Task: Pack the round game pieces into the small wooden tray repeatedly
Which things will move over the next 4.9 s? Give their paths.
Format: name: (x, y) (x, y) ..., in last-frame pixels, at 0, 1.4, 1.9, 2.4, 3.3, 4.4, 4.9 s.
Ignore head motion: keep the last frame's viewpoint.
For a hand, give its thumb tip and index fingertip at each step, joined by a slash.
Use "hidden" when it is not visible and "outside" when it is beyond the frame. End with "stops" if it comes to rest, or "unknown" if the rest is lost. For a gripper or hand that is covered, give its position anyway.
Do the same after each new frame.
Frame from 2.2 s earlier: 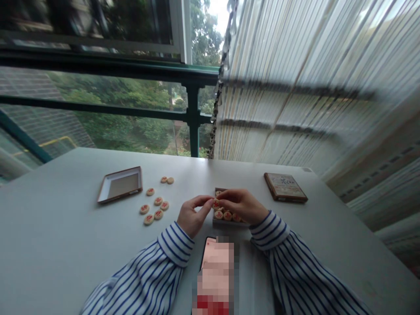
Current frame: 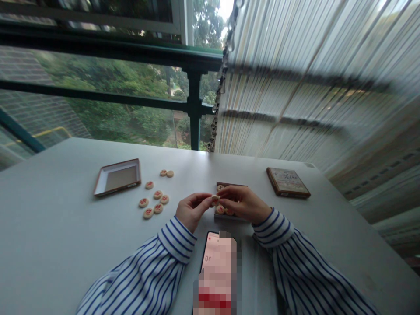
round wooden game piece with red character: (215, 199) (217, 200) (215, 200) (216, 200) (224, 195) (243, 197) (247, 200)
left hand: (213, 199)/(212, 196) (215, 201)/(214, 198) (213, 198)/(212, 196) (214, 200)/(212, 196) (216, 203)/(215, 201) (216, 210)/(219, 203) (216, 210)/(218, 204)
right hand: (217, 202)/(215, 198) (219, 200)/(215, 198) (218, 204)/(213, 198) (218, 205)/(214, 200) (225, 201)/(223, 196) (245, 201)/(241, 194) (248, 202)/(245, 198)

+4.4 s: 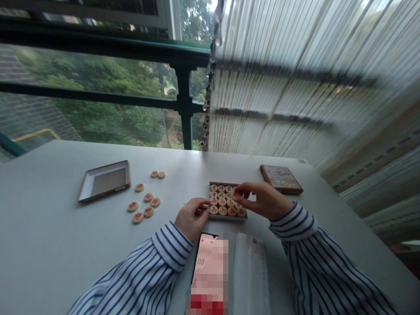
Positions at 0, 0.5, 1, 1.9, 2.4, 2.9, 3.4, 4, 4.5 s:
right hand: (238, 200)/(234, 193) (241, 201)/(238, 197) (242, 202)/(240, 199) (240, 203)/(239, 201) stops

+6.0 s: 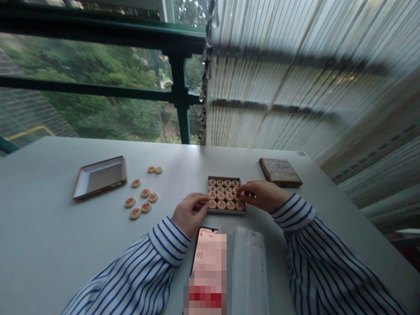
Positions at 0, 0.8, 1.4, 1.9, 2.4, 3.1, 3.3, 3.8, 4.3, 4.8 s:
left hand: (208, 206)/(211, 200) (208, 206)/(210, 200) (206, 203)/(207, 202) (202, 199)/(204, 199) (184, 193)/(185, 190) (150, 181)/(152, 178) (140, 178)/(143, 174) (135, 181)/(135, 178) (135, 185)/(138, 179) (136, 184)/(138, 181)
right hand: (239, 197)/(236, 195) (244, 186)/(240, 186) (243, 183)/(239, 182) (244, 180)/(239, 180) (232, 186)/(225, 181) (207, 179)/(202, 177) (199, 178)/(194, 178) (177, 174)/(174, 175) (152, 174)/(149, 175) (149, 181)/(142, 178)

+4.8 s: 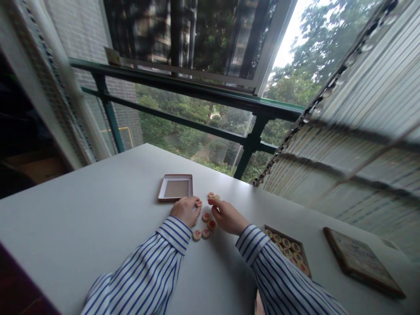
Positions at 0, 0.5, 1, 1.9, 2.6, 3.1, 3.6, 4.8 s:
round wooden game piece with red character: (199, 203) (199, 203) (205, 202) (211, 204) (216, 208) (222, 216) (229, 220) (259, 236)
left hand: (200, 205)/(200, 203) (201, 203)/(200, 201) (206, 204)/(207, 199) (213, 209)/(212, 202) (217, 211)/(217, 206) (223, 219)/(221, 212) (231, 223)/(229, 214) (261, 240)/(260, 231)
right hand: (213, 208)/(206, 202) (211, 210)/(206, 206) (215, 207)/(208, 206) (215, 204)/(210, 204) (221, 206)/(215, 207) (245, 213)/(238, 211) (263, 224)/(254, 219) (301, 248)/(289, 242)

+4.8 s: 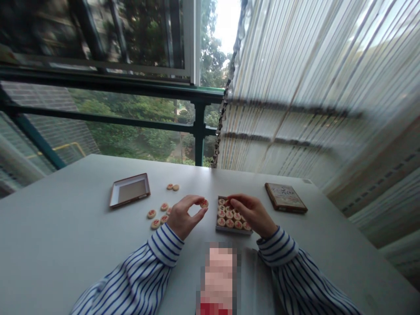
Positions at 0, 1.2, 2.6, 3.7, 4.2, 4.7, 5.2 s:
round wooden game piece with red character: (204, 205) (226, 200) (227, 204) (228, 207) (226, 205) (229, 206) (236, 202)
left hand: (205, 207)/(205, 201) (227, 204)/(228, 198) (228, 206)/(227, 204) (228, 207)/(227, 205) (227, 205)/(226, 204) (222, 203)/(222, 202) (221, 210)/(219, 204)
right hand: (232, 202)/(227, 201) (240, 197)/(235, 195) (231, 206)/(227, 204) (229, 211)/(225, 207) (230, 211)/(226, 205) (231, 212)/(228, 206) (238, 207)/(235, 202)

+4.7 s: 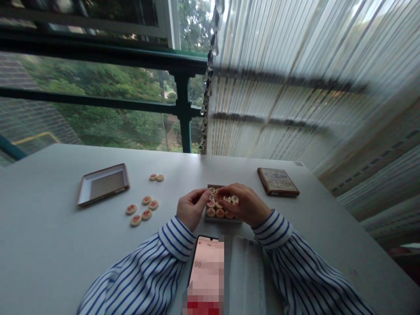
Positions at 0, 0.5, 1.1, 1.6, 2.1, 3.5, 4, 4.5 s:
round wooden game piece with red character: (219, 195) (227, 191) (234, 190) (236, 191) (237, 193) stops
left hand: (211, 192)/(212, 191) (210, 199)/(209, 193) (209, 201)/(210, 194) stops
right hand: (221, 202)/(218, 196) (229, 196)/(225, 190) (235, 193)/(231, 189) (237, 193)/(236, 191) (238, 194)/(238, 193) (236, 197)/(236, 196) stops

